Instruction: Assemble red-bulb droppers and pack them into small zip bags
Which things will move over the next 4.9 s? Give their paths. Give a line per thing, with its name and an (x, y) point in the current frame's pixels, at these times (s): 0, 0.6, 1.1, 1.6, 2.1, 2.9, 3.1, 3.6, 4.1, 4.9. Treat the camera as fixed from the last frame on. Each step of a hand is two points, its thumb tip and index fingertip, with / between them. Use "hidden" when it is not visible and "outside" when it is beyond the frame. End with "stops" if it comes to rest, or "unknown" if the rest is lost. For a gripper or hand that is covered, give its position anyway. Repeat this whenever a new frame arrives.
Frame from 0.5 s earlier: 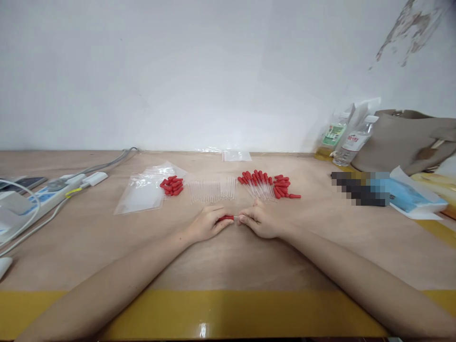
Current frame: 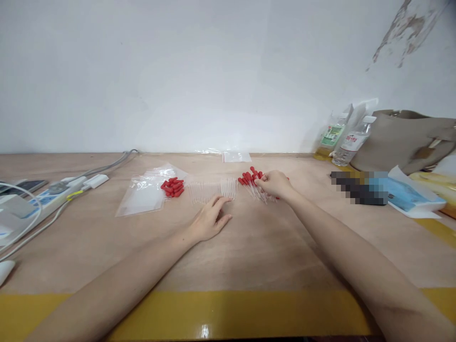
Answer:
red rubber bulb: hidden hidden hidden hidden (175, 181) (225, 202) (227, 204) (225, 206) (227, 214) (227, 203)
clear dropper tube: hidden hidden hidden (247, 183) (251, 197) (243, 204) (243, 206) (241, 210) (243, 214) (241, 204)
left hand: (230, 216)/(233, 202) (230, 216)/(234, 206) (227, 212)/(228, 205) (181, 185)/(174, 186) (177, 185)/(173, 185) (226, 207)/(230, 202) (226, 208)/(230, 203) (230, 209)/(232, 209) (232, 217)/(234, 217) (224, 206)/(224, 192)
right hand: (258, 182)/(262, 191) (251, 183)/(258, 188) (240, 191)/(241, 191) (249, 186)/(250, 188) (256, 201)/(251, 199) (248, 207)/(246, 207) (246, 210)/(244, 210) (244, 212)/(242, 214) (245, 214)/(242, 215) (242, 204)/(243, 207)

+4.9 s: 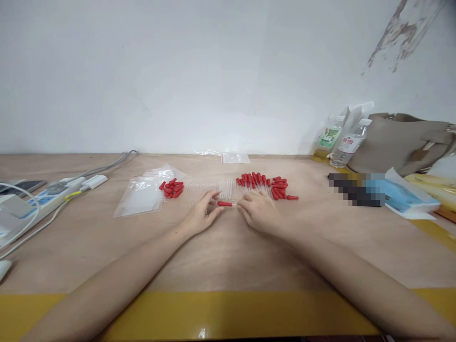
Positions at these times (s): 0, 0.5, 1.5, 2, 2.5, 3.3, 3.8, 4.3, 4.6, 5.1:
red rubber bulb: hidden hidden hidden hidden (179, 181) (224, 205) (226, 211) stops
clear dropper tube: hidden hidden hidden (236, 180) (251, 194) (240, 207) (241, 212) (240, 215) (240, 216) (237, 213)
left hand: (222, 207)/(222, 193) (220, 211)/(221, 196) (179, 188)/(175, 187) (179, 190)/(176, 190) (178, 184)/(179, 179) (226, 209)/(229, 205) (228, 212)/(230, 212) (230, 217)/(232, 217) (231, 219)/(234, 218) (229, 216)/(232, 213)
right hand: (240, 205)/(241, 208) (254, 184)/(254, 186) (237, 189)/(237, 190) (235, 182)/(236, 188) (254, 198)/(252, 194) (245, 211)/(243, 211) (243, 215)/(242, 215) (244, 215)/(242, 216) (240, 216)/(241, 220) (237, 215)/(238, 220)

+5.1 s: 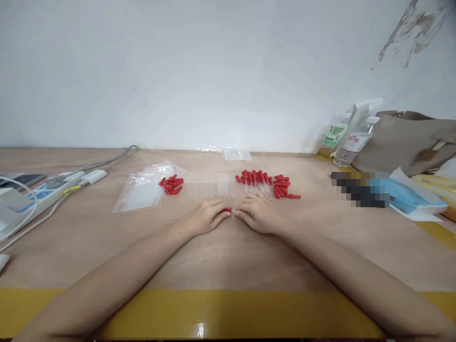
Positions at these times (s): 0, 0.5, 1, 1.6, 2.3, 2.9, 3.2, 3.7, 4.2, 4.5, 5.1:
red rubber bulb: hidden hidden hidden hidden hidden hidden (186, 183) (222, 201) (224, 207) (225, 213) (224, 215)
clear dropper tube: hidden hidden hidden hidden hidden (237, 180) (241, 190) (238, 202) (238, 209) (240, 213) (238, 215)
left hand: (229, 214)/(233, 210) (224, 210)/(226, 204) (224, 211)/(226, 210) (224, 211)/(226, 211) (182, 183)/(177, 180) (181, 188)/(177, 190) (188, 184)/(186, 184) (224, 204)/(228, 202) (227, 209)/(229, 209) (230, 216)/(232, 216) (230, 217)/(232, 216)
right hand: (238, 213)/(238, 218) (244, 180)/(246, 187) (240, 179)/(245, 185) (243, 183)/(249, 187) (235, 186)/(242, 190) (238, 182)/(240, 189) (245, 192)/(243, 190) (245, 205)/(240, 203) (242, 211)/(237, 211) (244, 213)/(241, 214) (236, 215)/(237, 218)

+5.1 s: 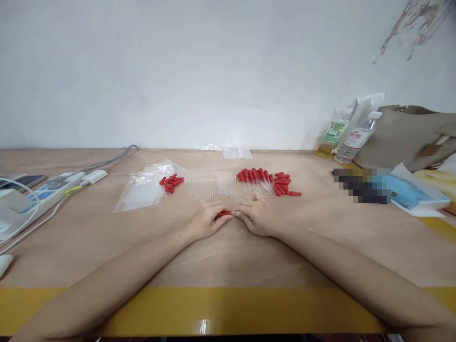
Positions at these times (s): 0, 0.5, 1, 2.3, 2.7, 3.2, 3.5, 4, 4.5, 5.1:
red rubber bulb: (225, 214) (243, 179) (258, 175) hidden hidden hidden hidden hidden hidden hidden
clear dropper tube: (239, 213) (251, 189) (263, 187) hidden hidden hidden hidden hidden hidden hidden
red rubber bulb: hidden hidden hidden hidden (195, 181) (224, 201) (223, 201) (224, 207) stops
clear dropper tube: hidden hidden hidden hidden (241, 181) (242, 202) (240, 203) (240, 209) stops
left hand: (231, 216)/(232, 214) (221, 208)/(220, 202) (222, 208)/(221, 206) (178, 183)/(175, 183) (192, 185)/(193, 182) (223, 204)/(228, 203) (226, 204)/(225, 203) (228, 209)/(229, 210) (230, 216)/(232, 213) (228, 213)/(230, 205)
right hand: (237, 213)/(238, 216) (253, 189)/(251, 192) (260, 180)/(265, 190) (236, 185)/(238, 187) (245, 185)/(247, 188) (247, 206)/(239, 201) (242, 208)/(235, 203) (242, 211)/(235, 208) (241, 211)/(236, 212) (241, 211)/(237, 216)

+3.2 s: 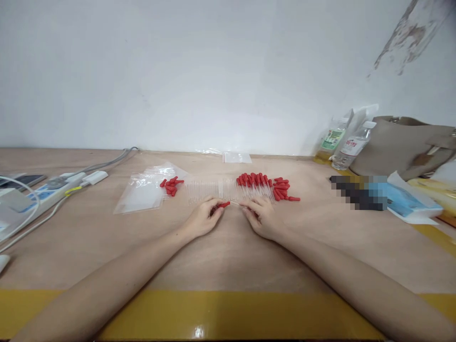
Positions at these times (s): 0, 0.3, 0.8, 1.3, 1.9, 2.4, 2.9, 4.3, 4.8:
red rubber bulb: (224, 204) (223, 204) (224, 210) (225, 216) (225, 213) (249, 176) hidden hidden hidden
clear dropper tube: (242, 206) (240, 207) (240, 213) (239, 216) (239, 215) (254, 188) hidden hidden hidden
left hand: (223, 207)/(228, 206) (226, 207)/(225, 207) (228, 213)/(229, 214) (230, 219)/(232, 217) (228, 216)/(230, 208) (223, 213)/(222, 211) (223, 213)/(222, 212) (177, 181)/(176, 183) (195, 191)/(195, 192)
right hand: (246, 210)/(239, 205) (242, 212)/(235, 207) (242, 214)/(235, 212) (241, 215)/(236, 216) (241, 214)/(237, 220) (250, 180)/(252, 187) (246, 181)/(252, 185) (248, 199)/(248, 200) (247, 205)/(242, 202)

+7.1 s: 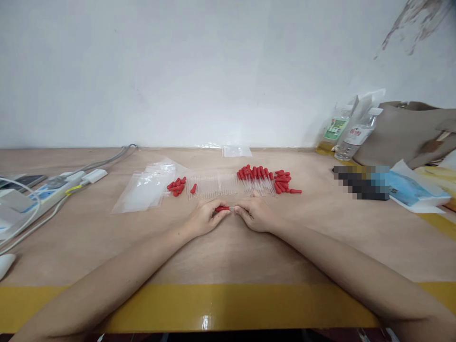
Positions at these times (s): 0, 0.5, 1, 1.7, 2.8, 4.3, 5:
red rubber bulb: (223, 209) (240, 175) hidden hidden hidden hidden hidden
clear dropper tube: (237, 209) (247, 187) hidden hidden hidden hidden hidden
red rubber bulb: (194, 189) (194, 190) (193, 190) (192, 185) (219, 206) (222, 205) (223, 212)
left hand: (228, 211)/(229, 210) (203, 192)/(199, 188) (200, 191)/(195, 190) (194, 188)/(189, 189) (219, 208)/(222, 207) (227, 209)/(229, 208) (230, 214)/(232, 214)
right hand: (236, 208)/(238, 216) (246, 186)/(249, 195) (239, 179)/(244, 184) (237, 186)/(239, 187) (242, 213)/(245, 207) (239, 206)/(240, 209) (237, 208)/(237, 213)

